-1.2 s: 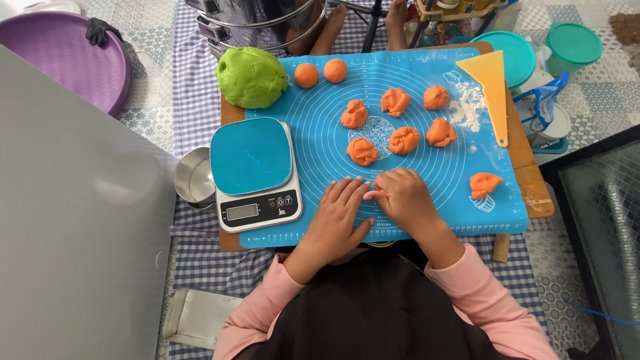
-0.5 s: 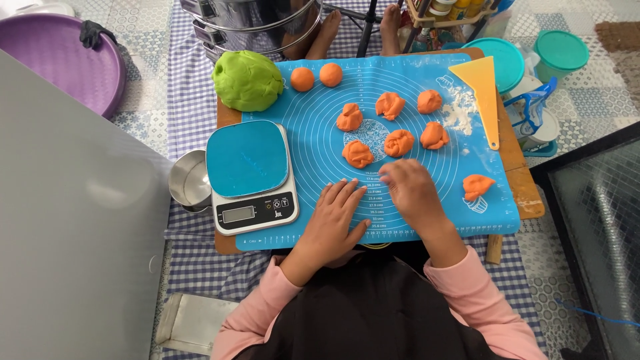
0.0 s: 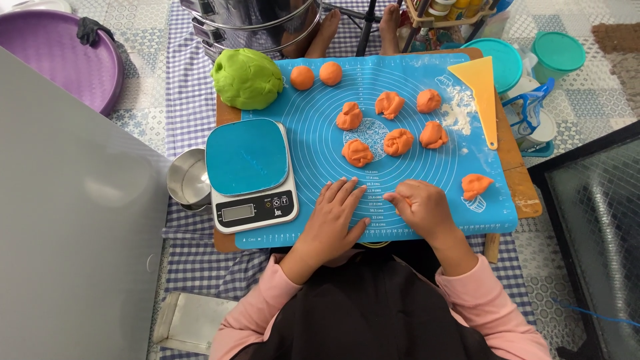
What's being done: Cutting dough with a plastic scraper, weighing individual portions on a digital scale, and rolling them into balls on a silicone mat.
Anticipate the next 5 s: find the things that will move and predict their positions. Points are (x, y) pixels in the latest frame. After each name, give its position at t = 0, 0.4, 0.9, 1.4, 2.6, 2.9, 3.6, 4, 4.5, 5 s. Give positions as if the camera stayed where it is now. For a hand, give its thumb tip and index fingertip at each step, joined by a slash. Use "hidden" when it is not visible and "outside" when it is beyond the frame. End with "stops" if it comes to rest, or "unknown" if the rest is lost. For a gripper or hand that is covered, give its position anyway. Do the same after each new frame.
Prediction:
small orange dough ball: (408, 202) (403, 202) (396, 202) hidden (410, 194) (414, 193) (423, 191) (383, 195) (379, 188) (391, 197)
right hand: (383, 194)/(401, 210) (380, 176)/(387, 165) (374, 199)/(393, 202) (389, 180)/(393, 183) (395, 175)/(402, 189) (389, 175)/(390, 168) (401, 186)/(417, 192) (381, 181)/(376, 173) (364, 191)/(375, 191) (378, 200)/(385, 195)

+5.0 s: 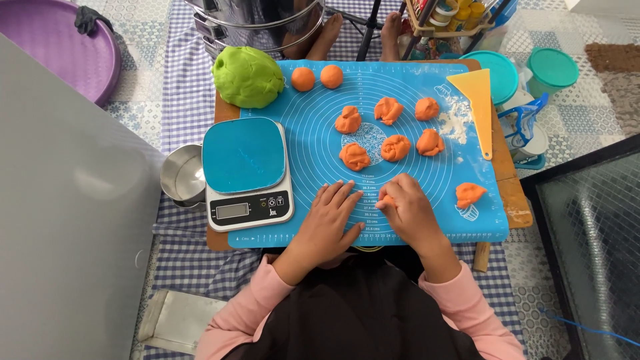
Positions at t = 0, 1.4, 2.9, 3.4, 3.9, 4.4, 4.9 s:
small orange dough ball: (387, 202) (392, 195) (401, 174) (412, 170) (427, 164) (410, 163) hidden
left hand: (362, 225)/(361, 194) (358, 230)/(360, 195) (422, 172)/(424, 155) (415, 164)/(418, 142) (485, 177)/(481, 153) (548, 185)/(542, 155) (430, 179)/(431, 137)
right hand: (374, 204)/(381, 199) (393, 178)/(388, 187) (433, 165)/(433, 161) (400, 170)/(404, 164) (425, 159)/(479, 127) (567, 234)/(626, 161) (379, 184)/(382, 172)

